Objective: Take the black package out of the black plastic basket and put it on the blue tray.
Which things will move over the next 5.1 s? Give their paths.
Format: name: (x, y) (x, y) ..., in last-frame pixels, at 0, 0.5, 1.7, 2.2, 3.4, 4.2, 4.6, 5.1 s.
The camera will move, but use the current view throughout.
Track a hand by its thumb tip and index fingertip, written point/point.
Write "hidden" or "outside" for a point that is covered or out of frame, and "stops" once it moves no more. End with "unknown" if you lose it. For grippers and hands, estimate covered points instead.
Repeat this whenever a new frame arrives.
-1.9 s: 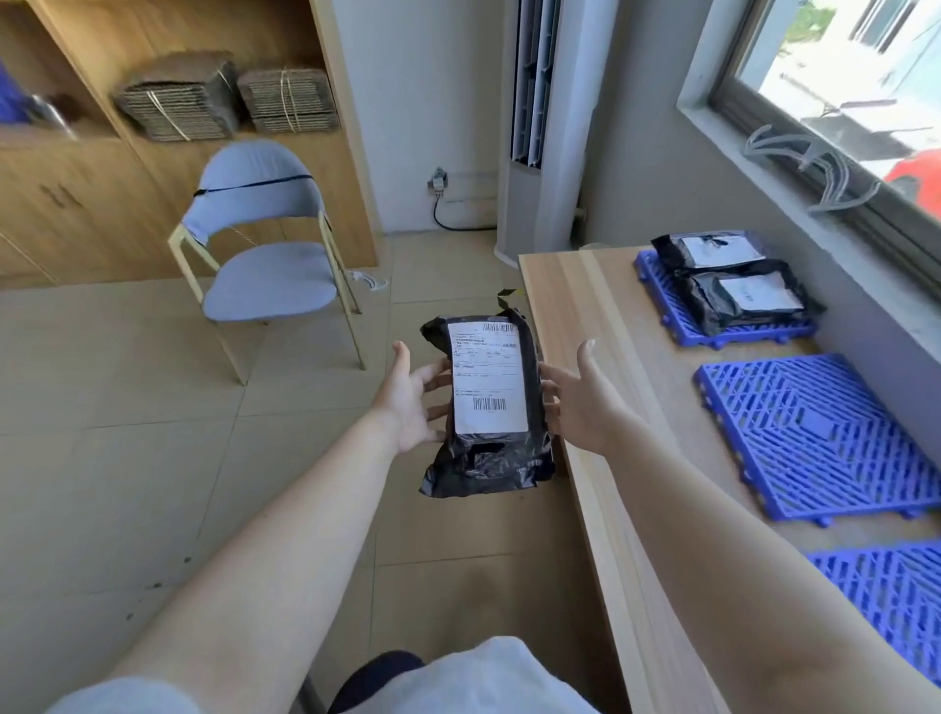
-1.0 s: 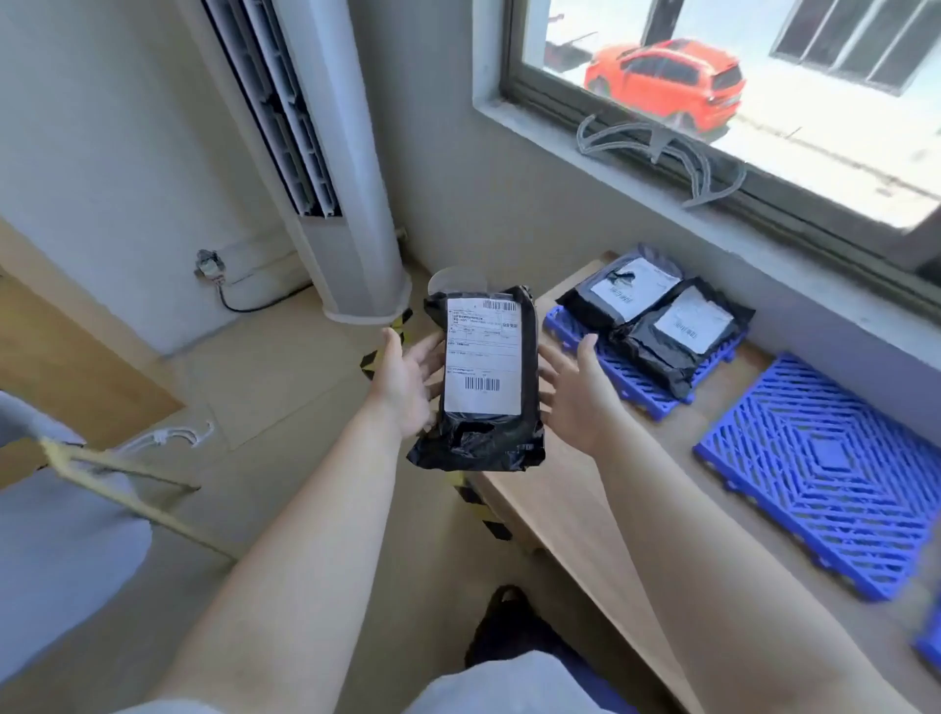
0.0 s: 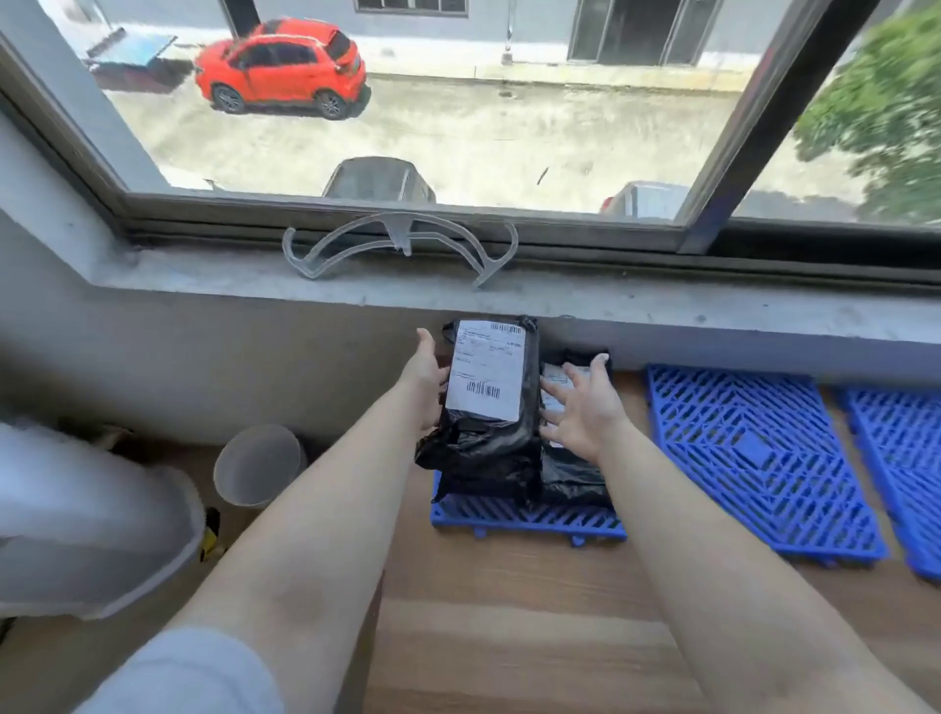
black package with white label: (487, 395) (482, 406) (512, 413) stops
left hand: (428, 329)/(450, 353) (419, 327)/(446, 349) outside outside outside outside outside outside
right hand: (599, 352)/(563, 364) (592, 356)/(553, 371) outside outside outside outside outside outside

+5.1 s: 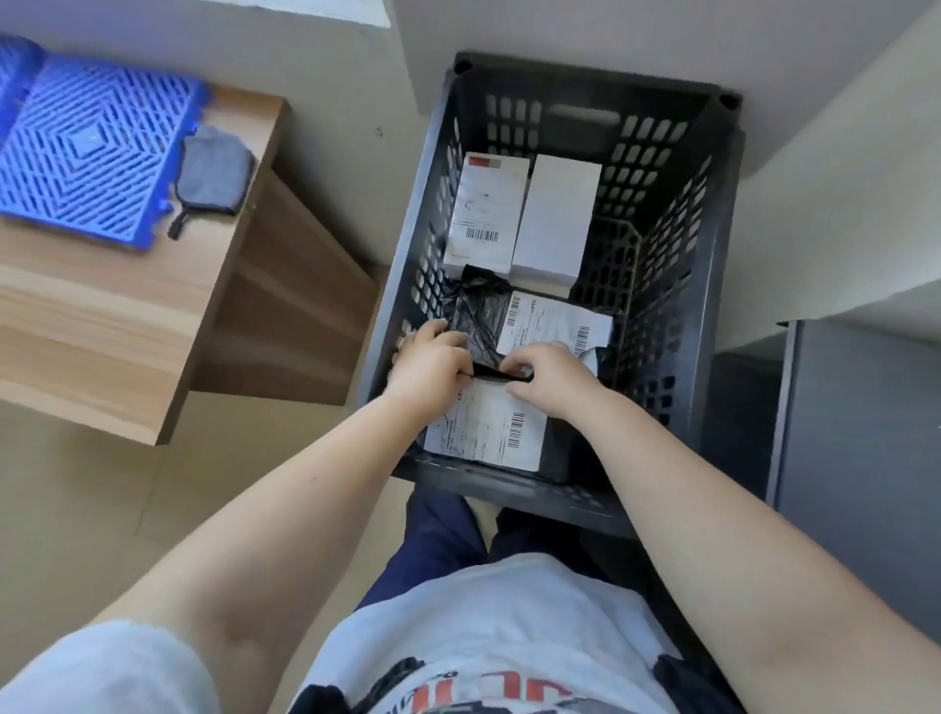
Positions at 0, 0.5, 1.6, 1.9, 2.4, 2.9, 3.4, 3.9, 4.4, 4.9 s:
black package with white label: (493, 424) (496, 370) (198, 187) (75, 306) outside outside outside outside outside outside
left hand: (465, 372)/(468, 373) (488, 320)/(488, 309) outside/(136, 153) outside/(1, 295) outside outside outside outside outside outside
right hand: (503, 385)/(498, 369) (500, 321)/(510, 324) outside/(226, 100) (96, 78)/(73, 213) outside outside outside outside outside outside

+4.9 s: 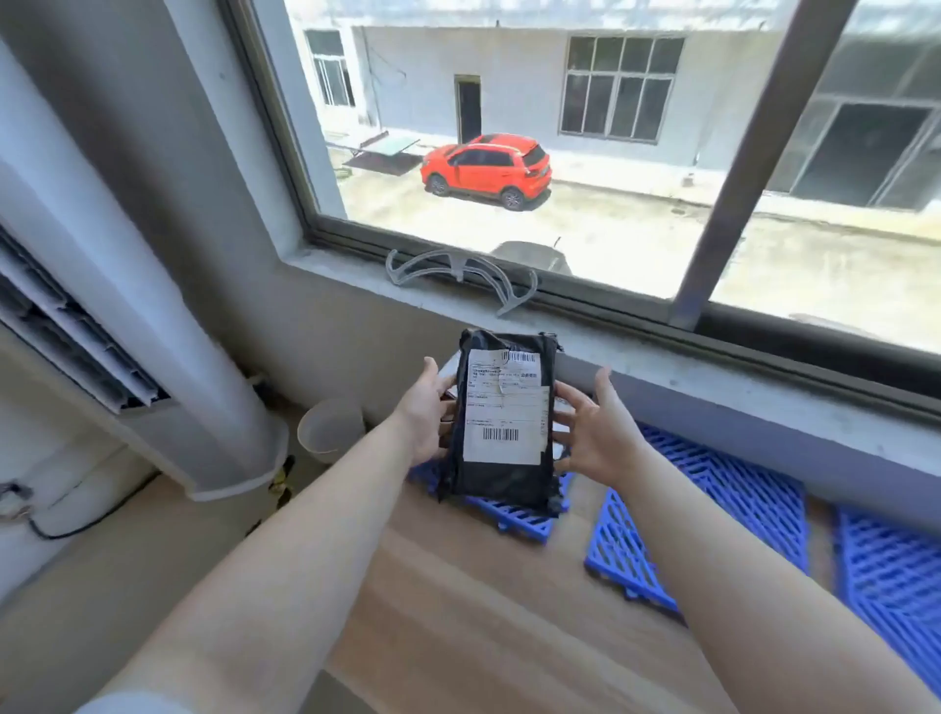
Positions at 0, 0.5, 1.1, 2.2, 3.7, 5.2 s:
black package with white label: (504, 420) (540, 416) stops
left hand: (432, 356)/(478, 381) (502, 330)/(527, 371) (490, 382)/(499, 356) (535, 417)/(550, 387) unknown
right hand: (601, 364)/(539, 384) (625, 370)/(580, 390) (524, 403)/(551, 377) (558, 449)/(586, 419) unknown

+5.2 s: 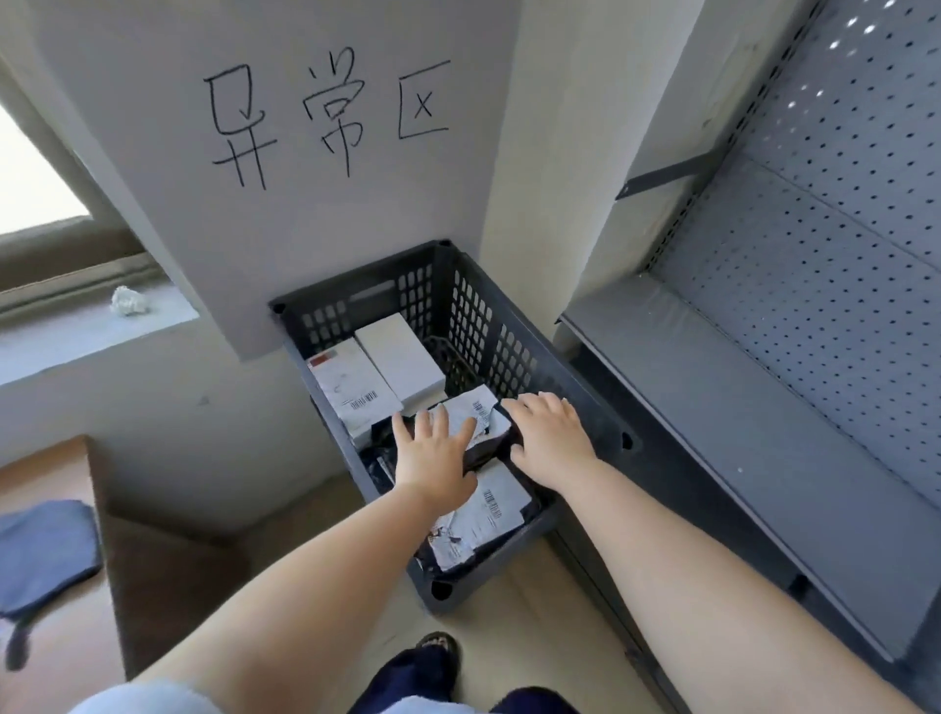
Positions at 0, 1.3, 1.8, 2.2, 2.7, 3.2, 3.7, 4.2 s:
black package with torn white label: (459, 421) (449, 435) (464, 446) (464, 422) (421, 363) (246, 556) outside hidden
left hand: (476, 466)/(468, 409) (414, 467)/(439, 484) (391, 493)/(425, 483) (380, 449)/(415, 442) (300, 394)/(354, 373) outside/(143, 637) unknown
right hand: (515, 441)/(505, 397) (436, 365)/(442, 409) (436, 374)/(451, 419) (456, 336)/(451, 398) (438, 255)/(410, 325) (239, 394)/(211, 493) outside unknown

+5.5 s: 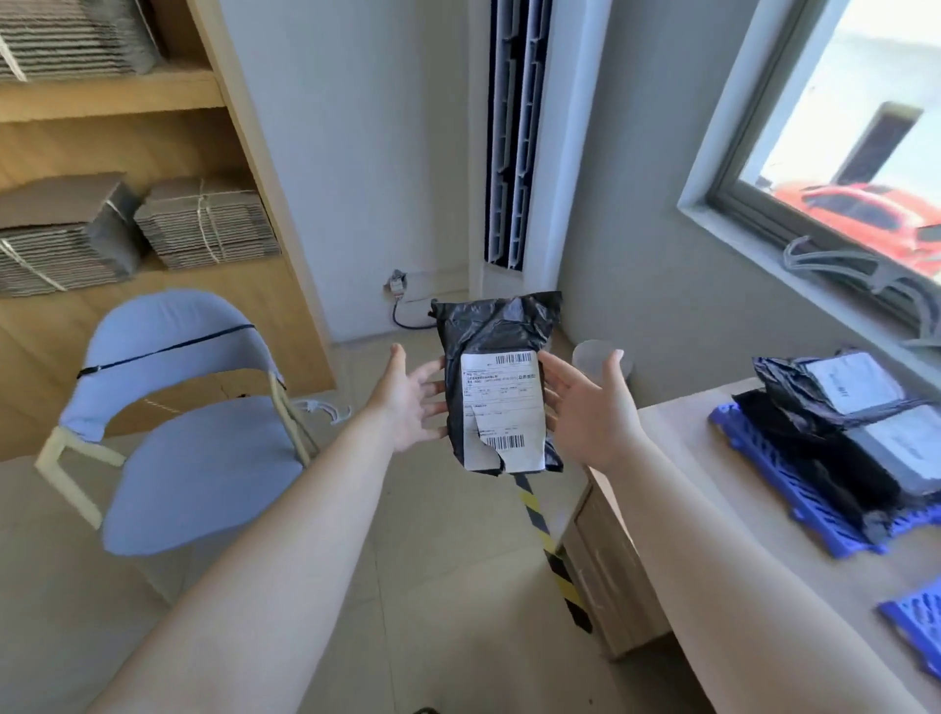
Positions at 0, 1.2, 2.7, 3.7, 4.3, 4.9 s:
black package with torn white label: (498, 384) (911, 290) (880, 291) (867, 339) hidden hidden
left hand: (399, 342)/(453, 359) (844, 276)/(857, 329) (854, 368)/(876, 362) outside unknown
right hand: (605, 346)/(528, 356) outside/(933, 352) (872, 385)/(907, 390) outside unknown

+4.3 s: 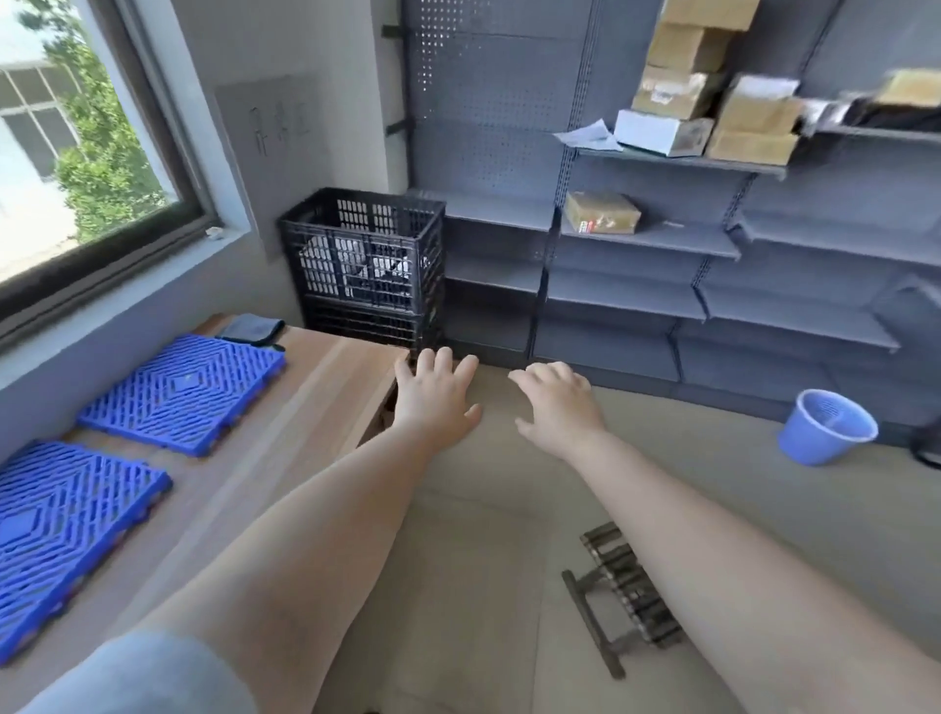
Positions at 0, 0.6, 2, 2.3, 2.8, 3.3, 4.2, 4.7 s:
black package with crumpled, peeling label: hidden hidden (415, 274) (415, 274) (415, 274) (414, 269) (404, 238) (364, 196)
left hand: (480, 404)/(466, 359) (478, 239)/(468, 208) (407, 234)/(389, 219) (408, 244)/(390, 235) (412, 263)/(387, 261) (398, 259)/(399, 263) (378, 225)/(364, 224) (334, 194)/(332, 204)
right hand: (515, 418)/(513, 374) (501, 254)/(508, 227) (417, 212)/(406, 205) (411, 230)/(395, 227) (404, 245)/(392, 251) (399, 247)/(391, 250) (392, 227)/(393, 223) (355, 179)/(359, 175)

